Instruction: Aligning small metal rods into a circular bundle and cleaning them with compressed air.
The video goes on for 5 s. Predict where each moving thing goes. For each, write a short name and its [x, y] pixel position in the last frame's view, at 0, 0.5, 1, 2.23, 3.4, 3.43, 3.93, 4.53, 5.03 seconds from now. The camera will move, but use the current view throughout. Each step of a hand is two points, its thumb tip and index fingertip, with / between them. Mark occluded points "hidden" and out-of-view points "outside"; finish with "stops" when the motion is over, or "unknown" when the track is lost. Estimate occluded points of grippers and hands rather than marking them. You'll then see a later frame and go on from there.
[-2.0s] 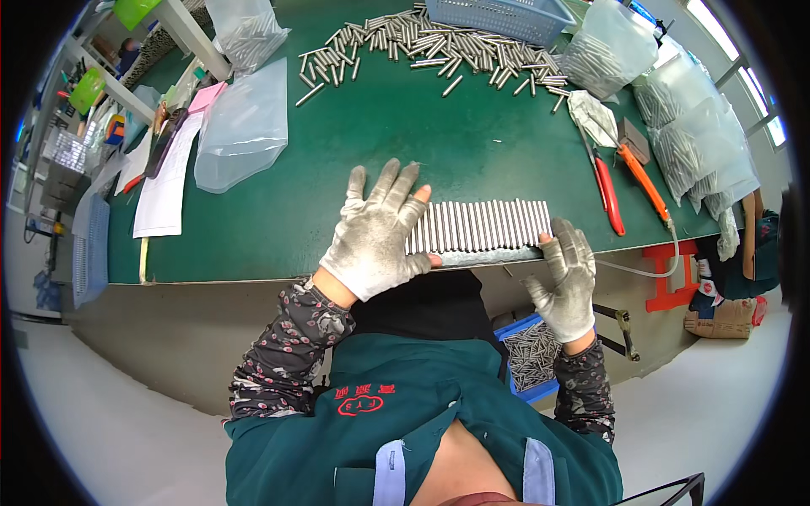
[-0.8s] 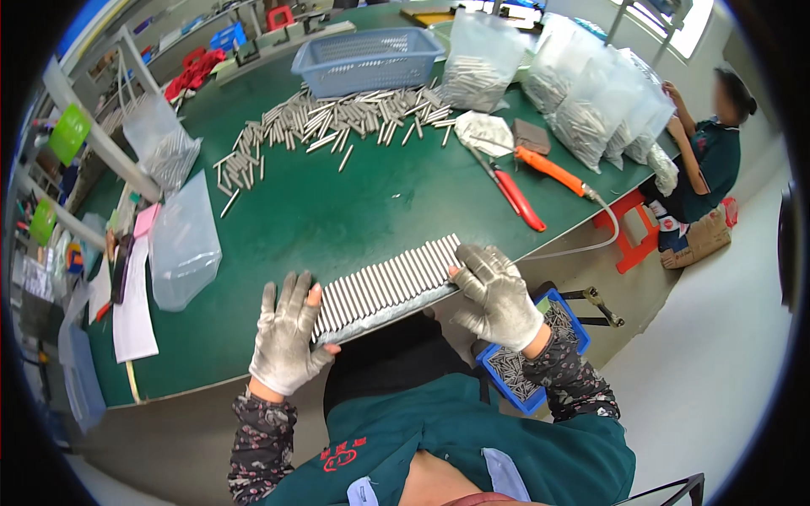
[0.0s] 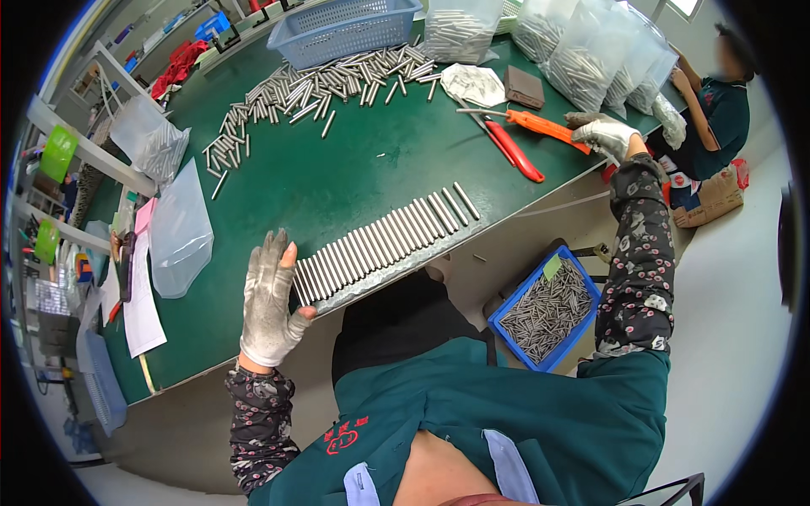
bunch of small metal rods: [399, 236] [415, 226] [415, 226] [428, 231] hidden hidden [412, 237] stops
orange air blow gun: [538, 124] [562, 109] [534, 282] [554, 295] [550, 304] [550, 304] [514, 319] [519, 307] [513, 310]
right hand: [571, 139]/[562, 120] [587, 133]/[587, 124] [553, 309]/[557, 274] [552, 324]/[551, 303] [545, 335]/[545, 316] [544, 336]/[545, 316] [522, 343]/[519, 326] [520, 342]/[518, 325] [517, 335]/[513, 316]

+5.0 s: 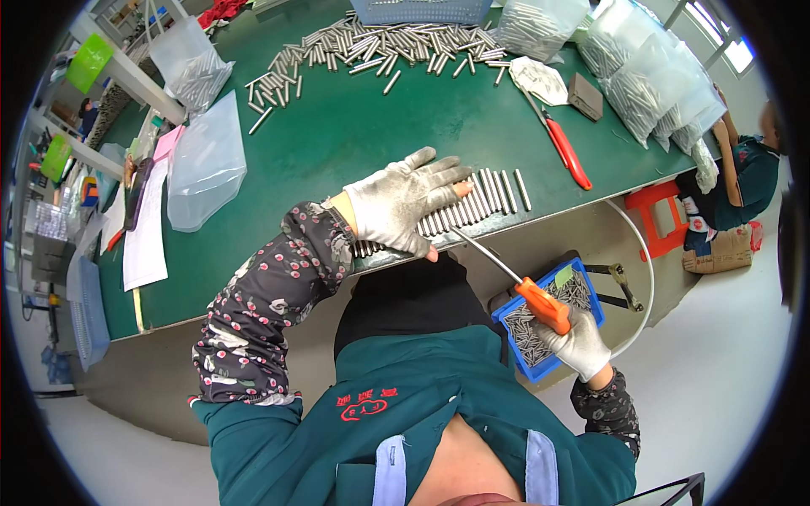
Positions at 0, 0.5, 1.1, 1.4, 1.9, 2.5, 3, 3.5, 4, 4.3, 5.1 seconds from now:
bunch of small metal rods: [458, 210] [441, 210] [443, 209] [441, 209] [426, 213] [426, 213] [447, 208] [434, 209] [421, 216] stops
orange air blow gun: [542, 304] [517, 304] [498, 314] [507, 309] [482, 318] [498, 314] [520, 302] [627, 210] [587, 135] [588, 129] [596, 134]
single metal rod: [523, 190] [523, 190] [523, 190] [523, 190] [523, 190] [523, 190] [523, 190] [523, 190] [523, 190] [523, 190] [546, 169]
left hand: [436, 267]/[472, 183] [388, 287]/[417, 200] [388, 287]/[415, 198] [386, 286]/[414, 197] [360, 281]/[379, 207] [360, 281]/[380, 207] [402, 275]/[413, 197] [389, 255]/[397, 163] [324, 236]/[309, 167] [325, 230]/[311, 164] [332, 229]/[319, 168]
right hand: [537, 330]/[536, 311] [518, 330]/[515, 311] [507, 336]/[506, 313] [511, 334]/[508, 314] [495, 344]/[490, 323] [507, 333]/[505, 314] [519, 329]/[517, 308] [614, 248]/[610, 237] [598, 148]/[601, 134] [605, 143]/[609, 134] [555, 187]/[559, 188]

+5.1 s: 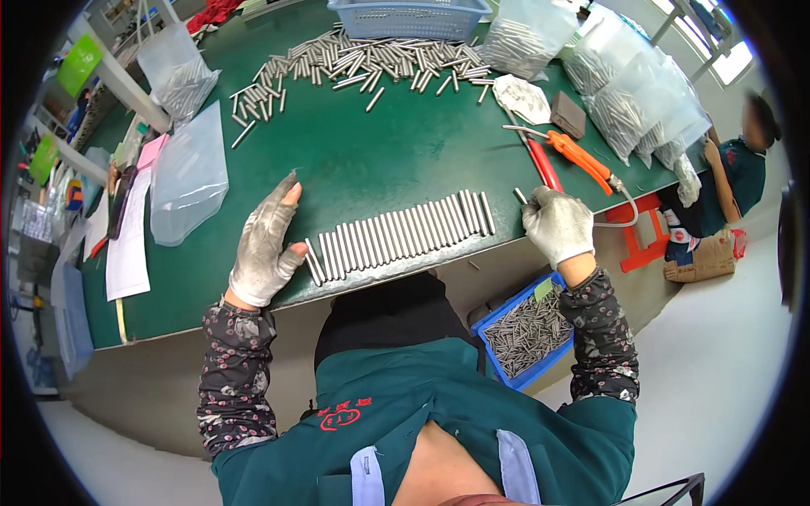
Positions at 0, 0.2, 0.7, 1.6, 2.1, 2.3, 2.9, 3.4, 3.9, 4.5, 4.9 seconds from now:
bunch of small metal rods: [399, 235] [409, 233] [399, 234] [404, 237] [404, 235] [404, 236] [403, 236] [416, 234] [412, 234] [389, 245] [388, 247]
single metal rod: [521, 197] [488, 207] hidden hidden hidden hidden hidden hidden hidden hidden hidden
left hand: [310, 250]/[298, 187] [344, 296]/[351, 229] [436, 325]/[447, 255] [449, 336]/[479, 273] [445, 333]/[470, 272] [440, 334]/[463, 272] [409, 327]/[415, 269] [375, 316]/[358, 242] [335, 279]/[306, 254] [363, 288]/[341, 253] [387, 275]/[371, 233]
right hand: [533, 205]/[538, 207] [501, 207]/[504, 208] [473, 276]/[473, 228] [488, 274]/[486, 226] [487, 272]/[487, 227] [487, 273]/[487, 226] [484, 266]/[489, 218] [481, 264]/[484, 212] [498, 205]/[495, 173] [424, 235]/[412, 210] [376, 242]/[362, 219]

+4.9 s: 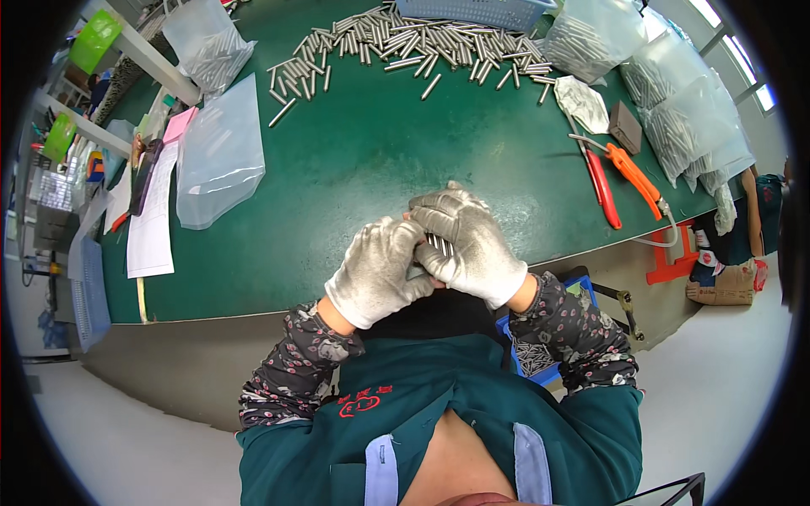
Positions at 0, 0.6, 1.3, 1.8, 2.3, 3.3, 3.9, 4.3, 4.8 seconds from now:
bunch of small metal rods: [434, 245] [439, 287] [443, 295] [421, 222] [420, 195] [422, 201] [427, 197] [410, 207] [420, 201]
left hand: [433, 277]/[420, 232] [412, 292]/[469, 264] [466, 308]/[467, 284] [450, 260]/[434, 192] [433, 230]/[414, 172] [437, 237]/[430, 163] [440, 235]/[438, 148] [425, 230]/[432, 164] [432, 230]/[438, 163]
right hand: [427, 245]/[414, 219] [426, 296]/[421, 280] [453, 277]/[413, 264] [412, 285]/[421, 171] [406, 232]/[422, 161] [428, 224]/[432, 186] [438, 217]/[442, 180] [462, 219]/[455, 193] [454, 214]/[454, 201]

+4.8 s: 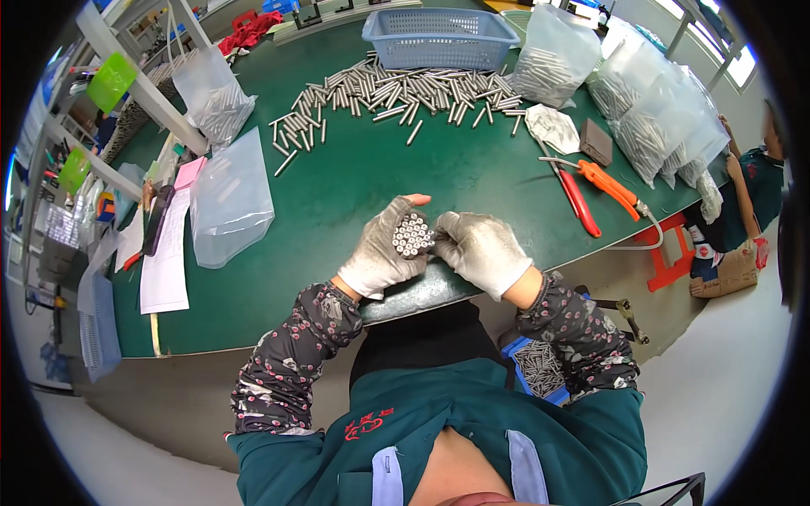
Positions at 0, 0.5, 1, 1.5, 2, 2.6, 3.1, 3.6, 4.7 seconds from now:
gray-brown sanding block: [596, 142] [596, 142] [596, 142] [596, 142] [596, 142] [592, 137] [444, 236] [492, 183] [498, 186]
left hand: [425, 261]/[426, 200] [428, 256]/[422, 182] [421, 260]/[417, 185] [423, 261]/[424, 187] [425, 261]/[420, 179] [416, 271]/[412, 196] [427, 259]/[419, 173] [428, 259]/[420, 175] [420, 270]/[397, 175]
right hand: [444, 245]/[444, 233] [434, 237]/[429, 205] [448, 250]/[438, 214] [444, 240]/[445, 235] [440, 233]/[437, 196] [583, 140]/[606, 137] [471, 245]/[448, 210] [489, 205]/[494, 167] [431, 242]/[428, 228]

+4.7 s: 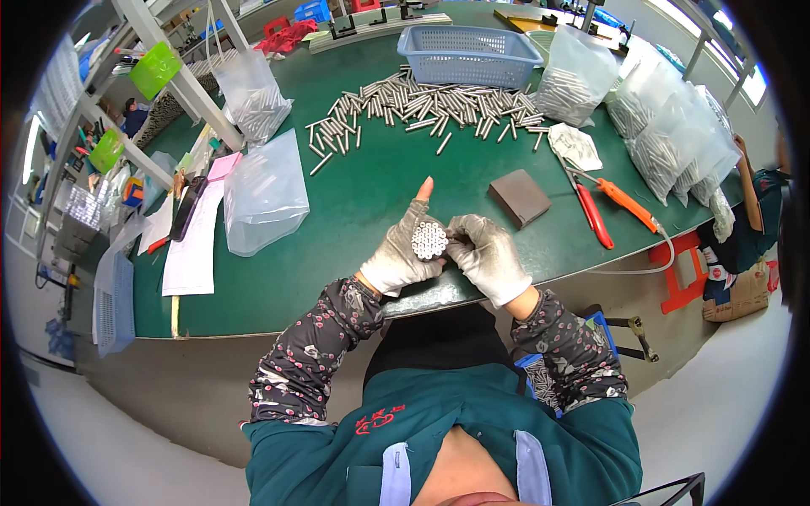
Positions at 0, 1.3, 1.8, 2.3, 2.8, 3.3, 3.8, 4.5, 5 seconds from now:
bunch of small metal rods: [429, 240] [442, 245] stops
orange air blow gun: [625, 201] [625, 201] [613, 194] [615, 184] [565, 203] [559, 207] [562, 216] [579, 226] [550, 210]
left hand: [442, 271]/[426, 181] [446, 266]/[447, 190] [447, 271]/[458, 202] [449, 264]/[463, 212] [455, 266]/[459, 232] [454, 266]/[458, 233] [454, 265]/[458, 233] [453, 267]/[458, 237] [449, 267]/[462, 201]
right hand: [454, 245]/[452, 232] [464, 252]/[456, 226] [626, 208]/[621, 193] [624, 211]/[631, 172] [598, 224]/[601, 180] [589, 234]/[592, 193] [589, 239]/[594, 202] [600, 246]/[609, 204] [576, 232]/[583, 201]

